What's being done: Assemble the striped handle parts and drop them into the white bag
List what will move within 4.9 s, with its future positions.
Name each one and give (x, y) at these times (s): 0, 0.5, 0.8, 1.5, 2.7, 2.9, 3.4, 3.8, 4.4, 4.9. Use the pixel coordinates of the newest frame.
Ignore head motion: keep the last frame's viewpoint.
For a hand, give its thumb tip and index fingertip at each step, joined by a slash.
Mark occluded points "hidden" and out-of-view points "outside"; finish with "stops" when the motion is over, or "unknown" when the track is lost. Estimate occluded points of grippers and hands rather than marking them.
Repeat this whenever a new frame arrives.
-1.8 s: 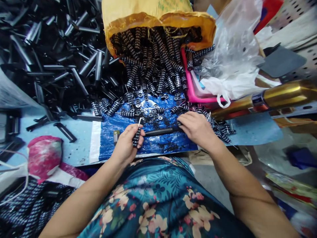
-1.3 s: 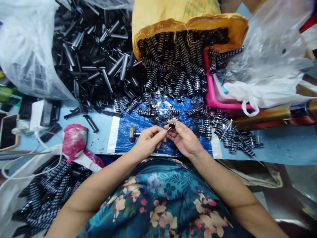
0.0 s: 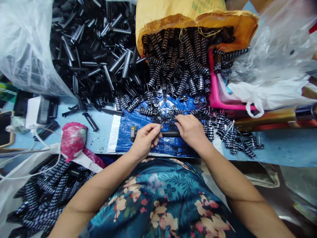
striped roller with metal pin: (155, 137) (150, 135) (152, 137) (157, 140) (155, 137) (155, 139) (152, 136) (150, 137) (150, 141) (149, 138)
small black end cap: hidden hidden hidden hidden hidden hidden hidden (168, 116) (157, 127) (151, 126)
left hand: (162, 128)/(162, 128) (156, 124)/(157, 126) (156, 127)/(158, 130) (163, 134)/(164, 136) (159, 131)/(161, 131) (160, 133)/(161, 133) (154, 127)/(157, 123) (153, 128)/(155, 126) (154, 133)/(155, 135) (151, 132)/(154, 132)
right hand: (177, 123)/(174, 121) (174, 127)/(170, 124) (169, 129)/(165, 128) (168, 131)/(166, 125) (165, 124)/(164, 122) (166, 127)/(163, 124) (172, 122)/(171, 121) (170, 119)/(168, 118) (160, 126)/(163, 126) (150, 142)/(153, 127)

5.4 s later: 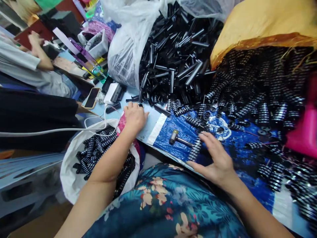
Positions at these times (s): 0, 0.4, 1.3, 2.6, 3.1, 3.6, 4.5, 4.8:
small hammer with black grip: (202, 149) (202, 149) (202, 149) (206, 150) (210, 147) stops
striped roller with metal pin: (196, 149) (207, 156) (190, 148) (133, 153) hidden hidden hidden hidden
black plastic clip piece: (140, 106) (143, 102) (184, 143) (137, 151) hidden hidden hidden hidden
black plastic clip piece: (162, 110) (162, 110) (162, 110) (162, 110) (161, 110) (160, 120) (190, 136) (176, 131)
striped roller with metal pin: hidden hidden hidden hidden hidden (221, 93) (200, 136) (182, 135)
left hand: (149, 113)/(145, 115) (150, 110)/(146, 111) (196, 141)/(193, 140) (139, 153)/(137, 148) (162, 114)/(161, 115) (164, 117)/(161, 119) (203, 143)/(196, 140) (185, 136)/(180, 135)
right hand: (188, 160)/(199, 136) (197, 167)/(211, 141) (184, 155)/(197, 135) (202, 151)/(201, 148) (217, 116)/(215, 118) (217, 96)/(228, 91) (216, 133)/(208, 124) (200, 144)/(200, 129)

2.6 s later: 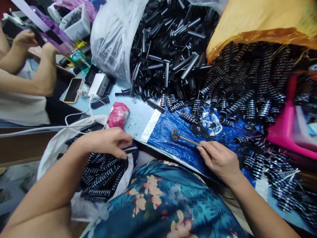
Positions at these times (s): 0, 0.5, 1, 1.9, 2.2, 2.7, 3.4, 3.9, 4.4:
small hammer with black grip: (204, 147) (212, 145) stops
black plastic clip piece: (156, 106) (156, 105) (156, 116) (189, 132) (173, 127) (175, 129) (185, 134) (184, 139) (186, 138)
striped roller with metal pin: hidden hidden (220, 87) (198, 133) (180, 132) (182, 135) (191, 143) (190, 145) (188, 143)
left hand: (133, 151)/(131, 146) (158, 108)/(157, 110) (161, 112)/(157, 114) (202, 140)/(194, 136) (184, 132)/(177, 132) (188, 136)/(181, 135) (199, 143)/(191, 141) (192, 134)/(190, 140) (189, 140)/(186, 136)
right hand: (199, 147)/(198, 144) (215, 112)/(213, 113) (216, 90)/(226, 85) (216, 129)/(206, 120) (196, 140)/(198, 124) (246, 129)/(243, 134) (186, 160)/(202, 130) (184, 158)/(203, 139) (185, 157)/(201, 135)

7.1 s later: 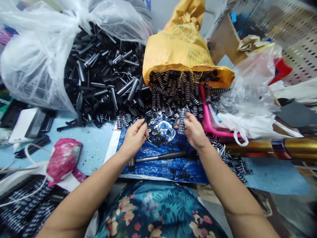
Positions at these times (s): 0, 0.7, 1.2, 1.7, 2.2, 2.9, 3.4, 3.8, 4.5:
small hammer with black grip: (158, 157) (158, 157) (158, 157) (158, 157) (158, 157) (149, 155) (150, 167) (152, 157) (156, 156)
black plastic clip piece: (146, 122) (148, 148) (145, 151) (145, 155) (143, 159) (123, 152) (118, 155) hidden hidden
striped roller with metal pin: (182, 122) (161, 158) (154, 152) (150, 160) (146, 160) (121, 154) (116, 157) hidden hidden
black plastic clip piece: hidden hidden hidden hidden hidden hidden hidden (69, 127) (90, 143)
left hand: (149, 125)/(150, 126) (142, 147)/(142, 145) (160, 155)/(154, 156) (150, 147)/(153, 150) (146, 154)/(147, 151) (131, 155)/(126, 155) (116, 168)/(111, 165) (75, 128)/(70, 125) unknown
right hand: (182, 117)/(180, 115) (163, 142)/(153, 145) (153, 163)/(158, 135) (149, 173)/(156, 151) (148, 179)/(153, 148) (152, 157)/(149, 154) (150, 168)/(147, 165) (149, 160)/(150, 154) (188, 115)/(188, 113)

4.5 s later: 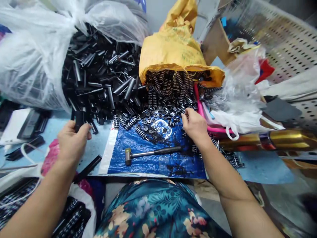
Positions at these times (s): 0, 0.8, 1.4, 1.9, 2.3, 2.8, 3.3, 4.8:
black plastic clip piece: (92, 140) (123, 164) (120, 134) (126, 140) (126, 141) (123, 139) (132, 124) (115, 143)
striped roller with metal pin: hidden hidden hidden hidden hidden (185, 87) (144, 132) (144, 155)
striped roller with metal pin: hidden hidden (168, 125) (157, 129) stops
right hand: (184, 114)/(184, 112) (181, 99)/(191, 92) (178, 124)/(177, 123) (175, 91)/(177, 86) (175, 87)/(180, 83) (181, 89)/(183, 85) (158, 136)/(153, 130) (153, 146)/(155, 144)

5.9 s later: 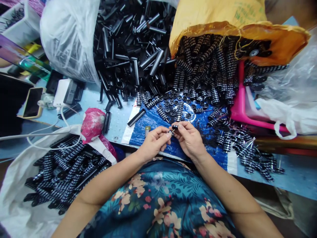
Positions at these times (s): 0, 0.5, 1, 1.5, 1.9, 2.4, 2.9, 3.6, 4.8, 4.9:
small hammer with black grip: (175, 137) (175, 137) (175, 137) (175, 137) (175, 137) (175, 137) (166, 130) (169, 142) (174, 141) (174, 141)
black plastic clip piece: (137, 118) (137, 118) (137, 118) (137, 112) (165, 127) (163, 130) (136, 143) (98, 162) hidden hidden
striped roller with metal pin: (165, 137) (166, 137) (162, 137) (166, 194) (169, 139) (163, 135) (137, 148) (101, 166) hidden hidden
small black end cap: (175, 127) (174, 129) (165, 127) hidden hidden hidden hidden hidden hidden hidden
striped roller with metal pin: (179, 112) (179, 112) (179, 112) (179, 112) (179, 112) (179, 112) (179, 112) (179, 112) (183, 124) (181, 127)
left hand: (173, 134)/(171, 134) (174, 135)/(171, 134) (164, 129)/(166, 128) (140, 116)/(139, 114) (165, 126)/(167, 130) (163, 132)/(160, 131) unknown
right hand: (178, 124)/(177, 125) (178, 128)/(177, 128) (160, 148)/(169, 126) outside/(155, 191) (167, 149)/(179, 126) (165, 148)/(173, 125) (169, 132)/(168, 133) (169, 145)/(169, 142) (188, 114)/(177, 116) (186, 112)/(173, 120)

